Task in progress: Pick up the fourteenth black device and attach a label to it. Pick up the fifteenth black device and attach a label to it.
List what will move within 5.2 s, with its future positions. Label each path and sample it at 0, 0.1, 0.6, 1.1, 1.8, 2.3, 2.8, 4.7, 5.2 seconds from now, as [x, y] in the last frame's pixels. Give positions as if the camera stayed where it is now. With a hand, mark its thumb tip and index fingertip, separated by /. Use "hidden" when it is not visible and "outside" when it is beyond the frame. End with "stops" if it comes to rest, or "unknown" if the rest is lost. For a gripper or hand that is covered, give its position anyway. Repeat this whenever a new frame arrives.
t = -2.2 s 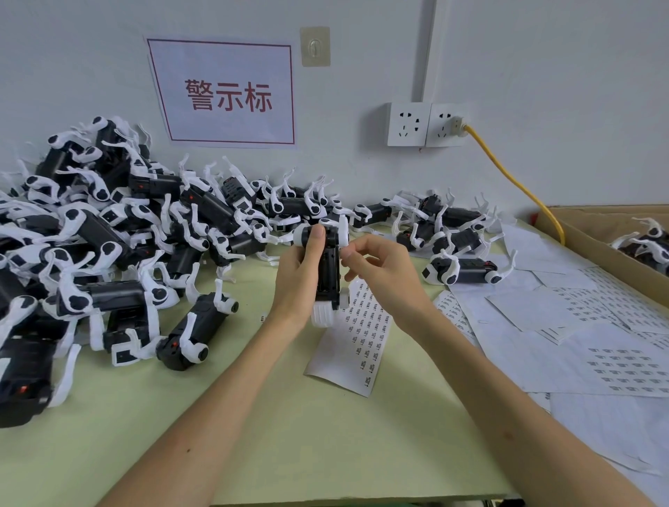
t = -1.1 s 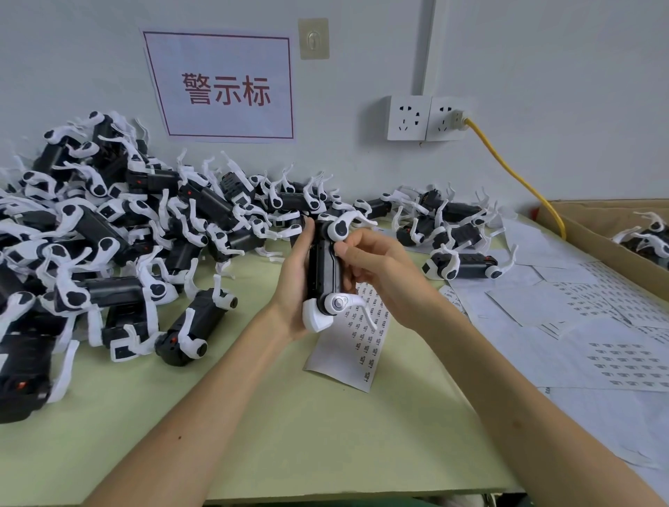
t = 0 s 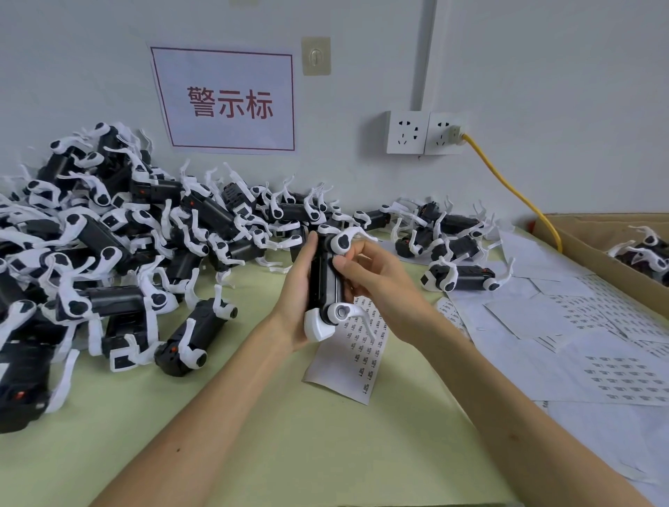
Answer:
black robot dog toy with white legs: [328, 280] [328, 280] [328, 279] [330, 284] [319, 267] [344, 287] [398, 238] [504, 274] [504, 274]
black robot dog toy with white legs: [194, 336] [194, 336] [194, 336] [194, 336] [194, 336] [194, 336] [194, 336] [302, 239] [320, 223]
left hand: [321, 233]/[363, 247] [322, 232]/[363, 246] [323, 232]/[359, 257] [331, 235]/[371, 250] [313, 238]/[341, 252] [351, 255]/[377, 286] [306, 245]/[318, 266] unknown
right hand: [333, 264]/[347, 268] [336, 262]/[346, 270] [339, 261]/[344, 270] [342, 269]/[351, 273] [369, 259]/[366, 243] [374, 286]/[351, 261] [420, 252]/[418, 252] [313, 237]/[309, 226] [328, 240]/[326, 242]

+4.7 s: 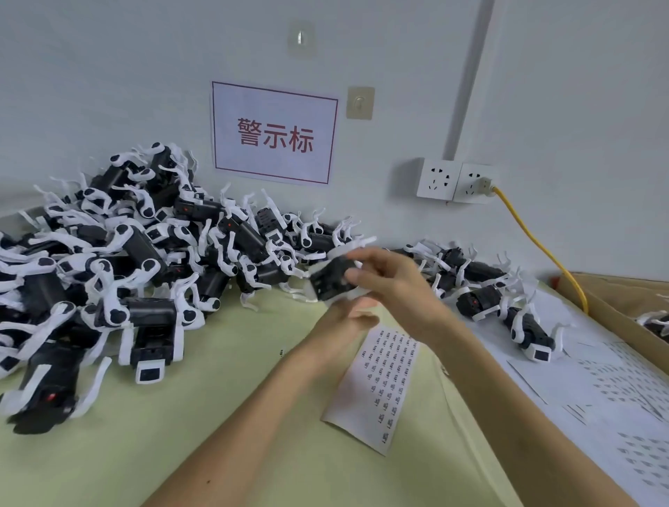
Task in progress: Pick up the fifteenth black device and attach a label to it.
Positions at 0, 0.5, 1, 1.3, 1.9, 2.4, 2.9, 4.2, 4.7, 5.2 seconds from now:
black robot dog toy with white legs: [338, 276] [357, 262] [349, 268] [341, 280] [328, 278] [339, 268] [341, 268] [354, 265] [350, 265] [328, 272]
white label sheet: [374, 387] [374, 387] [374, 387] [374, 387] [382, 375] [378, 348] [380, 339] [368, 360] [371, 355] [357, 359]
right hand: [347, 274]/[343, 262] [361, 278]/[357, 279] [367, 282]/[363, 312] [376, 291]/[377, 314] [384, 339]/[383, 310] [380, 309]/[390, 269] [380, 301]/[395, 267] [393, 299]/[389, 304] [418, 283]/[416, 273] [418, 300]/[411, 265]

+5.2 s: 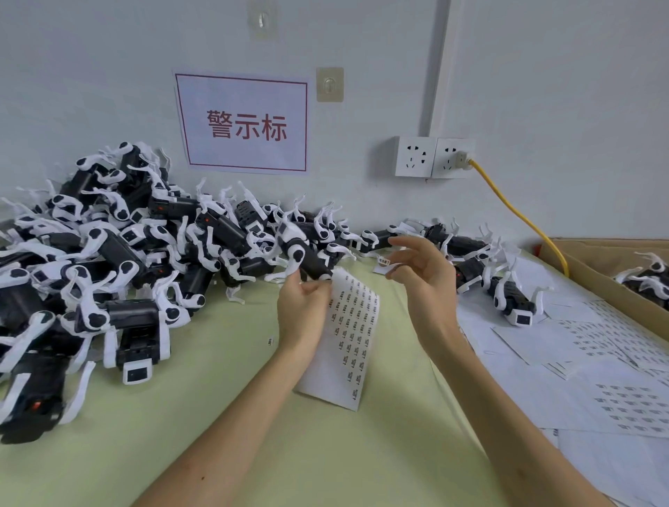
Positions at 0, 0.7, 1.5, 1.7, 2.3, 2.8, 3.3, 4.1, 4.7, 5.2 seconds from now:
black robot dog toy with white legs: [307, 257] [330, 248] [331, 245] [335, 245] [343, 251] [348, 255] [392, 232] [353, 292] [348, 279] [351, 280]
white label sheet: [343, 340] [335, 359] stops
small printed label sticker: [384, 262] [366, 281] [369, 271] [372, 273] hidden hidden hidden hidden [368, 262] [370, 264]
left hand: [325, 283]/[317, 263] [342, 281]/[336, 265] [350, 278]/[341, 256] [352, 280]/[360, 265] [337, 268]/[349, 280] [337, 261]/[360, 273] [344, 283]/[354, 284] [355, 268]/[378, 280] [345, 256]/[365, 264] [348, 261]/[364, 267]
right hand: [397, 276]/[387, 242] [371, 289]/[364, 256] [371, 277]/[364, 280] [368, 277]/[365, 278] [360, 269]/[397, 242] [354, 271]/[390, 238] [425, 236]/[434, 237] [376, 256]/[400, 224] [370, 265]/[369, 272] [371, 263]/[370, 273]

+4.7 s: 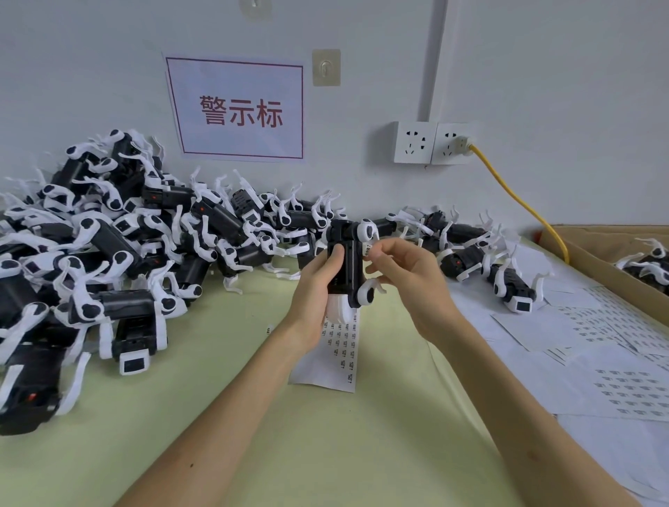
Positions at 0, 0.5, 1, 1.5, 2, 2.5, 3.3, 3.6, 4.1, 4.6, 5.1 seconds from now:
black robot dog toy with white legs: [346, 267] [350, 268] [352, 268] [352, 270] [345, 272] [348, 276] [350, 276] [342, 278] [341, 270] [364, 272] [359, 279]
small printed label sticker: [366, 249] [368, 252] [369, 252] hidden hidden hidden hidden hidden [353, 249] [385, 266] [375, 275]
left hand: [343, 244]/[364, 252] [346, 249]/[362, 255] [349, 248]/[364, 249] [350, 252]/[363, 257] [342, 247]/[367, 253] [343, 249]/[377, 255] [346, 247]/[380, 254] [345, 252]/[374, 261] [341, 248]/[373, 265] [338, 260]/[357, 276] [330, 248]/[341, 266]
right hand: [368, 252]/[367, 259] [369, 251]/[368, 260] [369, 250]/[367, 260] [369, 254]/[375, 268] [360, 254]/[354, 261] [358, 260]/[346, 265] [362, 260]/[376, 266] [359, 269]/[364, 263] [394, 238]/[388, 233] [390, 252]/[379, 254] [381, 264]/[365, 261]

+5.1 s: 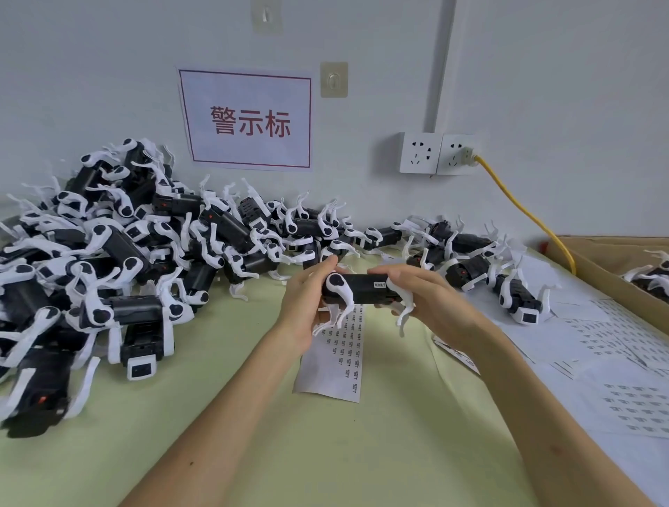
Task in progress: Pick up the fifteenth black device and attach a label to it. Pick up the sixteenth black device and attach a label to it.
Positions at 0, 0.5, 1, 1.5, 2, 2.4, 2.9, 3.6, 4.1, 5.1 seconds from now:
black robot dog toy with white legs: [365, 289] [368, 270] [395, 256] [661, 270] hidden hidden hidden hidden hidden hidden
black robot dog toy with white legs: [135, 309] [135, 309] [135, 309] [135, 309] [135, 309] [135, 309] [268, 240] [357, 261] [352, 271] [298, 260]
small printed label sticker: [380, 284] [387, 265] hidden hidden hidden hidden hidden hidden hidden hidden
left hand: [336, 257]/[346, 275] [323, 249]/[337, 255] [299, 264]/[323, 270] [306, 270]/[314, 269] [196, 239]/[225, 251] [169, 267]/[205, 260] [300, 265]/[317, 272] [338, 270]/[348, 264] [350, 258]/[357, 269] [278, 238]/[303, 260]
right hand: [387, 274]/[370, 270] [395, 258]/[371, 263] [424, 246]/[405, 259] [466, 252]/[448, 248] [382, 283]/[370, 286] [375, 288]/[364, 293] [376, 277]/[365, 267] [372, 273]/[366, 256] [370, 282]/[357, 249] [342, 324]/[344, 296]

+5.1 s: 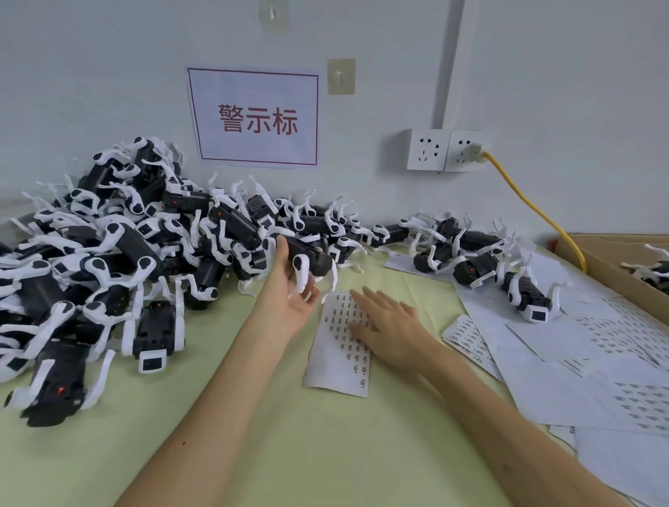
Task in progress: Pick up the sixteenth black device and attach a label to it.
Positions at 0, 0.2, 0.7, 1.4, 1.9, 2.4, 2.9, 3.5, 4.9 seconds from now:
black robot dog toy with white legs: [306, 256] [309, 261] [312, 266] [344, 274] [340, 270] [349, 274] [356, 277] stops
white label sheet: [343, 344] [355, 371] [362, 352] [367, 330] [368, 327] [374, 331] [368, 336] [354, 339] [343, 345]
left hand: [287, 234]/[311, 257] [305, 237]/[318, 255] [312, 240]/[319, 253] [349, 250]/[359, 264] [344, 244]/[360, 256] [357, 255]/[375, 253] [369, 271]/[382, 256] [373, 273]/[385, 263] [377, 277]/[379, 270]
right hand: [349, 320]/[352, 292] [352, 319]/[360, 320] [364, 312]/[360, 278] [371, 289]/[383, 246] [376, 269]/[395, 240] [383, 268]/[388, 249] [384, 271]/[384, 262] [395, 264]/[388, 267] [391, 272]/[386, 249]

